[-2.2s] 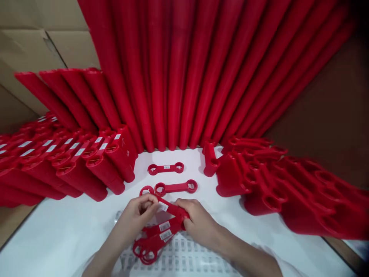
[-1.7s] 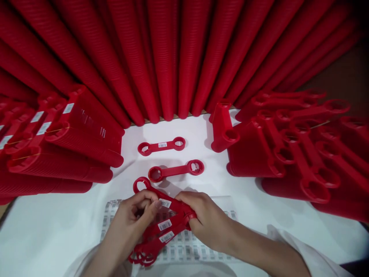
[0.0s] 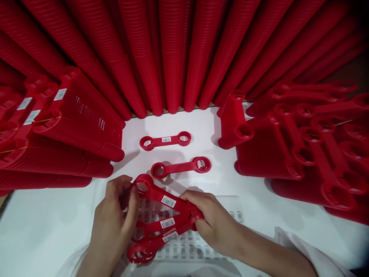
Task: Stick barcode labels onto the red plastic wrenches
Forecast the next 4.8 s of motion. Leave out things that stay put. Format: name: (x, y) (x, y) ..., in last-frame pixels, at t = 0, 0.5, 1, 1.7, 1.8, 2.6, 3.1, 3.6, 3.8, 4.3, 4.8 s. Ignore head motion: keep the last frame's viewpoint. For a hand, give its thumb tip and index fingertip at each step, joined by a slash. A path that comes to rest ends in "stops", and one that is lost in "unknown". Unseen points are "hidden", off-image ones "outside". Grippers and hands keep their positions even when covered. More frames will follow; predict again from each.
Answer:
white barcode label: hidden hidden hidden (168, 203) (168, 203) (169, 198) (169, 204) (167, 211) (169, 209) stops
left hand: (136, 189)/(132, 183) (142, 197)/(145, 202) (145, 201)/(151, 204) (164, 205)/(163, 207) (164, 205)/(163, 206) (163, 206)/(166, 201) (160, 206)/(166, 206) (154, 211)/(158, 216) (160, 208)/(163, 212) (162, 207)/(165, 211) (164, 210)/(167, 210)
right hand: (200, 222)/(184, 219) (198, 220)/(181, 216) (196, 213)/(183, 212) (197, 220)/(182, 217) (197, 220)/(182, 217) (195, 222)/(180, 218) (195, 221)/(181, 219) (198, 224)/(182, 218) (197, 225)/(183, 220) (197, 228)/(182, 222) (196, 230)/(177, 222)

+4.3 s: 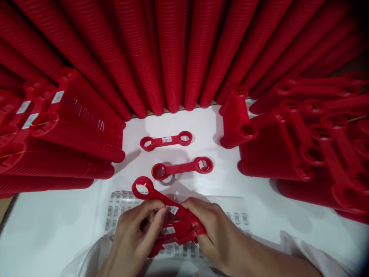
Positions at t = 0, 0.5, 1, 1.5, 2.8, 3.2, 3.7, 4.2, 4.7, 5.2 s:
bunch of red plastic wrenches: (171, 225) (172, 226) (172, 229) (171, 233) (172, 232) (172, 233) (166, 233) (168, 226) (169, 220) (168, 227)
white barcode label: (172, 209) (172, 209) (171, 213) (170, 219) (171, 214) (169, 210) (171, 209) hidden hidden hidden
left hand: (163, 209)/(166, 213) (164, 213)/(168, 212) (163, 212)/(164, 223) (160, 215)/(160, 229) (166, 213)/(166, 221) (171, 213)/(163, 206) (145, 193)/(145, 180) (142, 204)/(145, 206) (141, 201)/(145, 200) (166, 205)/(164, 216)
right hand: (198, 230)/(183, 225) (198, 232)/(178, 224) (197, 231)/(183, 229) (200, 235)/(188, 235) (198, 238)/(178, 231) (197, 236)/(178, 230) (204, 239)/(186, 235) (201, 230)/(186, 225) (200, 219)/(186, 218) (200, 231)/(184, 227)

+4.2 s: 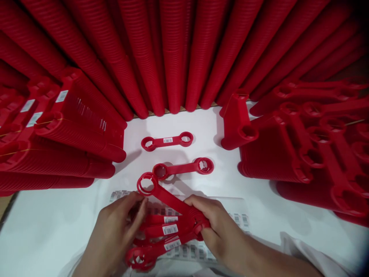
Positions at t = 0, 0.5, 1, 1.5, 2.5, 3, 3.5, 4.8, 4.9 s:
left hand: (143, 204)/(145, 206) (142, 201)/(146, 200) (167, 205)/(165, 216) (168, 203)/(166, 211) (171, 205)/(160, 191) (140, 193)/(145, 183) (135, 199)/(141, 189) (165, 204)/(166, 213) (165, 204)/(166, 212)
right hand: (202, 230)/(186, 225) (200, 219)/(186, 218) (200, 231)/(184, 227) (200, 231)/(188, 228) (200, 235)/(178, 226) (203, 233)/(180, 222) (199, 228)/(182, 222) (200, 235)/(181, 227) (201, 235)/(180, 226)

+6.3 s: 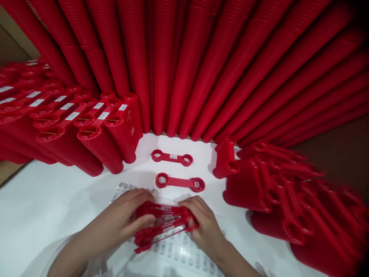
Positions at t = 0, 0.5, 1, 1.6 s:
bunch of red plastic wrenches: (164, 222) (167, 229) (168, 224) (177, 217)
left hand: (154, 216)/(155, 206) (155, 228)/(158, 232) (158, 254)/(162, 214) (160, 209)/(162, 213)
right hand: (189, 215)/(177, 207) (186, 211)/(179, 213) (191, 213)/(180, 210) (185, 235)/(170, 209)

